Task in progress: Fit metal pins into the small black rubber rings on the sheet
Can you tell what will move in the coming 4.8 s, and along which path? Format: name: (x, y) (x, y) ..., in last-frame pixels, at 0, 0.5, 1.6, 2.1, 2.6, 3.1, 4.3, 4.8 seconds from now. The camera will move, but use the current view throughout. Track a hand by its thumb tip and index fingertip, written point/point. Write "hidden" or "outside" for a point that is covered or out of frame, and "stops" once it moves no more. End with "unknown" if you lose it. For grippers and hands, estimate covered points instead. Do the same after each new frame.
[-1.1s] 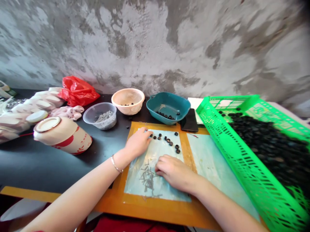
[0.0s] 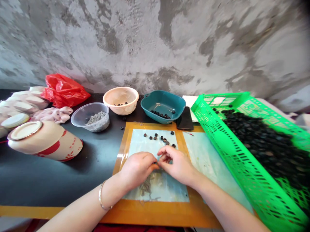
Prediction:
small black rubber ring: (155, 163) (153, 156) (152, 154) (154, 156) (154, 157) (155, 158) (154, 162) (153, 167)
black rubber ring: (168, 143) (168, 143) (167, 143) (159, 156) (158, 158) (159, 160) (157, 165) (155, 168)
thin metal pin: (158, 160) (149, 154) hidden hidden hidden hidden hidden hidden
left hand: (155, 164)/(157, 164) (158, 161)/(153, 154) (153, 157)/(154, 152) (156, 159)/(154, 155) (156, 160)/(154, 156) (155, 163)/(156, 158) (156, 158)/(154, 164) (158, 160)/(152, 168)
right hand: (161, 162)/(158, 157) (170, 148)/(170, 142) (170, 148)/(169, 144) (161, 158)/(158, 153) (160, 161)/(157, 156) (160, 163)/(157, 158) (156, 167)/(156, 160) (155, 172)/(150, 165)

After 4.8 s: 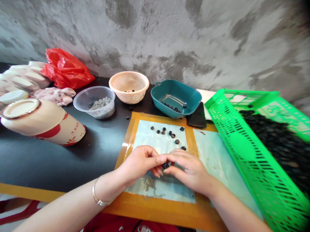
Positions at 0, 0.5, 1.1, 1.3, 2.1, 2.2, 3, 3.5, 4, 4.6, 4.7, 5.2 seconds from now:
small black rubber ring: (165, 166) (163, 168) (171, 167) (170, 168) (176, 156) (178, 158) hidden hidden hidden hidden hidden hidden
black rubber ring: (166, 166) (164, 169) (171, 169) (170, 170) (176, 159) (178, 160) hidden hidden hidden hidden hidden hidden
small black rubber ring: (152, 128) (152, 128) (152, 128) (152, 128) (152, 128) (152, 128) (152, 128) (152, 128) (153, 128) (163, 153) stops
thin metal pin: hidden hidden hidden hidden hidden hidden hidden hidden hidden (167, 154) (166, 154) (159, 150)
left hand: (170, 158)/(161, 165) (171, 160)/(160, 167) (177, 186)/(176, 162) (178, 186)/(174, 164) (167, 165)/(169, 151) (166, 163)/(169, 151) (156, 143)/(157, 139) (148, 140)/(151, 131) (154, 130)/(155, 128) (164, 157)/(162, 152) (164, 156)/(162, 154) (166, 157)/(163, 151)
right hand: (165, 170)/(159, 162) (162, 172)/(162, 167) (168, 175)/(172, 172) (168, 174)/(173, 175) (174, 164)/(172, 153) (175, 164)/(173, 155) outside/(268, 122) (158, 180)/(160, 180) (163, 168)/(164, 171) (168, 154)/(169, 151) (169, 156)/(168, 151) (175, 145)/(173, 140)

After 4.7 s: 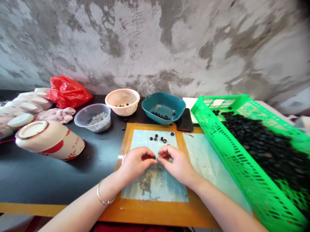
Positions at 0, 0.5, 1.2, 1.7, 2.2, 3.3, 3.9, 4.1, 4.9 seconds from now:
small black rubber ring: (155, 158) (154, 157) (151, 152) (156, 158) (155, 158) (153, 162) (153, 166) (156, 162) (156, 163)
black rubber ring: (172, 134) (172, 134) (163, 150) (159, 159) (158, 159) (155, 164) (155, 167) (158, 164) (158, 165)
thin metal pin: (157, 158) (151, 155) hidden hidden hidden hidden hidden hidden hidden
left hand: (156, 160)/(154, 158) (157, 160)/(155, 155) (155, 155)/(151, 151) (156, 161)/(154, 157) (156, 162)/(154, 157) (157, 157)/(153, 164) (158, 159)/(154, 168) (155, 157)/(156, 159) (164, 177)/(161, 158)
right hand: (160, 159)/(159, 155) (164, 149)/(163, 145) (162, 154)/(162, 147) (158, 162)/(159, 158) (157, 163)/(158, 158) (156, 165)/(153, 159) (153, 170)/(151, 168) (157, 167)/(153, 161) (157, 170)/(154, 163)

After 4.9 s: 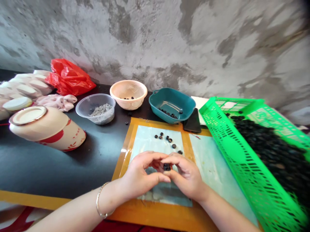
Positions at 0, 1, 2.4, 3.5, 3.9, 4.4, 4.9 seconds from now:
small black rubber ring: (167, 166) (165, 163) (171, 168) (166, 164) (166, 164) (177, 161) (179, 163)
black rubber ring: (167, 168) (165, 164) (171, 170) (166, 166) (166, 165) (177, 162) (179, 164)
left hand: (173, 181)/(169, 160) (168, 167)/(161, 166) (166, 163)/(165, 168) (166, 165)/(165, 169) (164, 166)/(167, 163) (158, 155)/(161, 154) (158, 155)/(161, 155)
right hand: (165, 172)/(162, 164) (165, 168)/(162, 157) (169, 172)/(166, 166) (164, 170)/(164, 161) (168, 161)/(168, 174) (179, 161)/(171, 169) (183, 164)/(172, 172)

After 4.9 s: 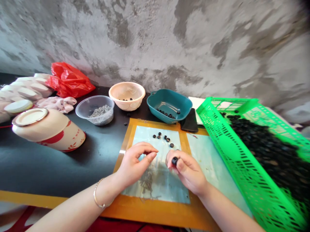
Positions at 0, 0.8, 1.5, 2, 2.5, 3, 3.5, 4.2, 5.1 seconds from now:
small black rubber ring: (154, 136) (154, 136) (157, 139) (161, 154) (161, 154) (163, 152) (161, 154) (161, 152) (163, 154)
black rubber ring: (178, 152) (178, 152) hidden hidden hidden hidden hidden hidden (167, 155)
left hand: (155, 153)/(158, 153) (147, 147)/(151, 144) (157, 142)/(158, 139) (160, 156)/(163, 155) (161, 155)/(162, 156) (162, 155)/(162, 151) (161, 155)/(160, 152) (161, 154)/(161, 151) (165, 157)/(162, 153)
right hand: (178, 161)/(168, 169) (152, 174)/(149, 174) (163, 155)/(164, 157) (163, 151)/(165, 150) (166, 154)/(160, 145) (164, 151)/(164, 147) (163, 152)/(162, 154) (164, 151)/(162, 154) (166, 158)/(163, 153)

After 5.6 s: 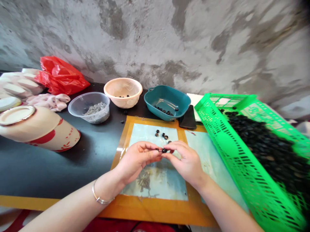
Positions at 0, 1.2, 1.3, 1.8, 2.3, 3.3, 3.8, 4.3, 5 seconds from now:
small black rubber ring: (157, 150) (160, 155) (160, 155) (159, 158) (160, 160) (164, 158) (164, 162) (165, 161) (167, 160)
black rubber ring: (164, 150) (162, 156) (162, 157) (160, 159) (161, 161) (164, 160) (164, 163) (165, 162) (167, 161)
left hand: (160, 152)/(157, 149) (162, 157)/(159, 154) (163, 157)/(159, 155) (161, 154)/(156, 159) (160, 157)/(158, 161) (170, 173)/(166, 151) (170, 172)/(168, 159) (164, 162)/(164, 165) (165, 157)/(166, 164)
right hand: (164, 152)/(163, 149) (161, 161)/(159, 154) (160, 162)/(160, 156) (160, 162)/(158, 155) (159, 163)/(161, 162) (162, 162)/(160, 157) (164, 164)/(160, 161) (161, 167)/(159, 154) (166, 163)/(164, 158)

